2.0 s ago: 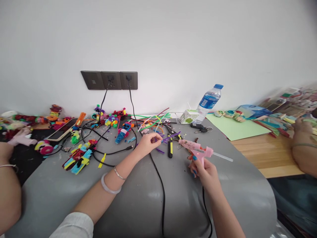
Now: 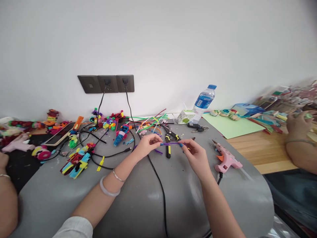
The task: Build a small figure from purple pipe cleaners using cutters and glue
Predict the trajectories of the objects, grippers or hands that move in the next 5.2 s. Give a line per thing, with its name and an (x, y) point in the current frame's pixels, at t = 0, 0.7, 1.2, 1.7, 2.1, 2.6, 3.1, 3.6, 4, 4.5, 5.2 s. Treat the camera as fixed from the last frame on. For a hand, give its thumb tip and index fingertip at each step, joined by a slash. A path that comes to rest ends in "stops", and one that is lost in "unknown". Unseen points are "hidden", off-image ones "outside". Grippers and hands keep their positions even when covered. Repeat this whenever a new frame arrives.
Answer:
purple pipe cleaner: (171, 143) (171, 145) (170, 145) (170, 146) (170, 147) (169, 145) (168, 142) (165, 141) stops
left hand: (163, 144)/(162, 143) (163, 144)/(161, 143) (161, 143)/(160, 142) (162, 144)/(162, 143) (161, 146)/(163, 144) (160, 144)/(161, 145) (160, 141)/(159, 142) (158, 139)/(158, 141) stops
right hand: (181, 144)/(178, 142) (178, 146)/(178, 147) (177, 149)/(177, 150) (177, 149)/(177, 150) (177, 149)/(177, 151) (176, 148)/(176, 149) (175, 144)/(175, 144) (173, 144)/(173, 145) (173, 145)/(172, 145) stops

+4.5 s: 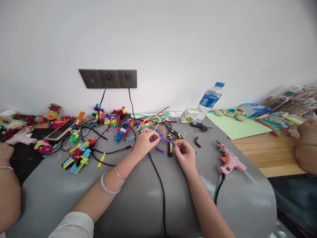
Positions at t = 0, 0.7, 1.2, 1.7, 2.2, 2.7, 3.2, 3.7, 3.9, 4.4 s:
left hand: (158, 139)/(159, 139) (158, 139)/(159, 140) (159, 139)/(159, 140) (159, 140)/(159, 141) (160, 142)/(160, 141) (160, 143)/(160, 143) (160, 144)/(160, 145) (160, 145)/(160, 145) (160, 145)/(160, 145) (161, 142)/(161, 143)

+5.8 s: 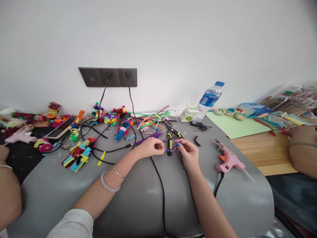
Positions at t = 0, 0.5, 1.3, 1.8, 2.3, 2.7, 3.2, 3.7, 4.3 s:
left hand: (163, 152)/(163, 153) (163, 155)/(162, 156) (163, 155)/(163, 156) (163, 154)/(163, 155) (162, 154)/(162, 155) (163, 148)/(163, 150) (163, 144)/(165, 144) (163, 144)/(167, 143) (166, 146)/(167, 147)

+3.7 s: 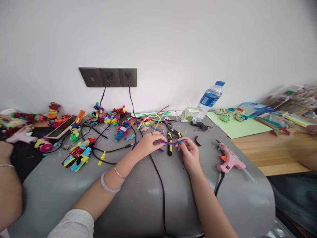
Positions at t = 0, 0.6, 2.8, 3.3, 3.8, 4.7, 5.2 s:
purple pipe cleaner: (173, 143) (173, 145) (170, 141) (170, 142) (163, 131) stops
left hand: (163, 144)/(167, 143) (166, 146)/(167, 147) (160, 142)/(165, 143) (160, 142)/(164, 143) (154, 133)/(157, 133) (152, 132)/(155, 133) (155, 134)/(158, 135)

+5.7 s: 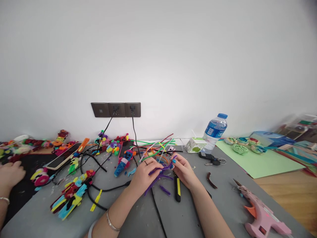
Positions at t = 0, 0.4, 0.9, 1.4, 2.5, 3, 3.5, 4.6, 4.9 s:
left hand: (159, 169)/(164, 169) (161, 172)/(166, 173) (161, 174)/(166, 175) stops

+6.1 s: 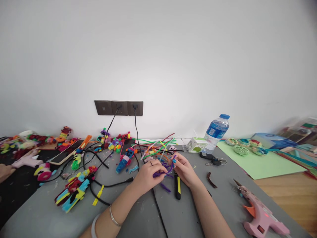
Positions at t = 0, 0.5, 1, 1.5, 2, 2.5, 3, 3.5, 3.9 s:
purple pipe cleaner: (168, 171) (168, 171) (168, 171) (165, 158) (163, 160) (166, 160) (161, 163) (162, 168) (164, 171)
left hand: (162, 173)/(167, 173) (162, 173)/(167, 174) (162, 174)/(167, 174) (156, 161)/(156, 157) (155, 159)/(155, 158) (157, 163)/(156, 162) (156, 157)/(153, 155) (159, 160)/(157, 159) (163, 165)/(161, 166)
right hand: (173, 159)/(172, 160) (173, 159)/(171, 160) (173, 159)/(172, 159) (175, 157)/(175, 157) (172, 160)/(172, 160) (175, 158)/(173, 157) (169, 164)/(170, 166) (168, 166)/(168, 167) (168, 166)/(167, 165)

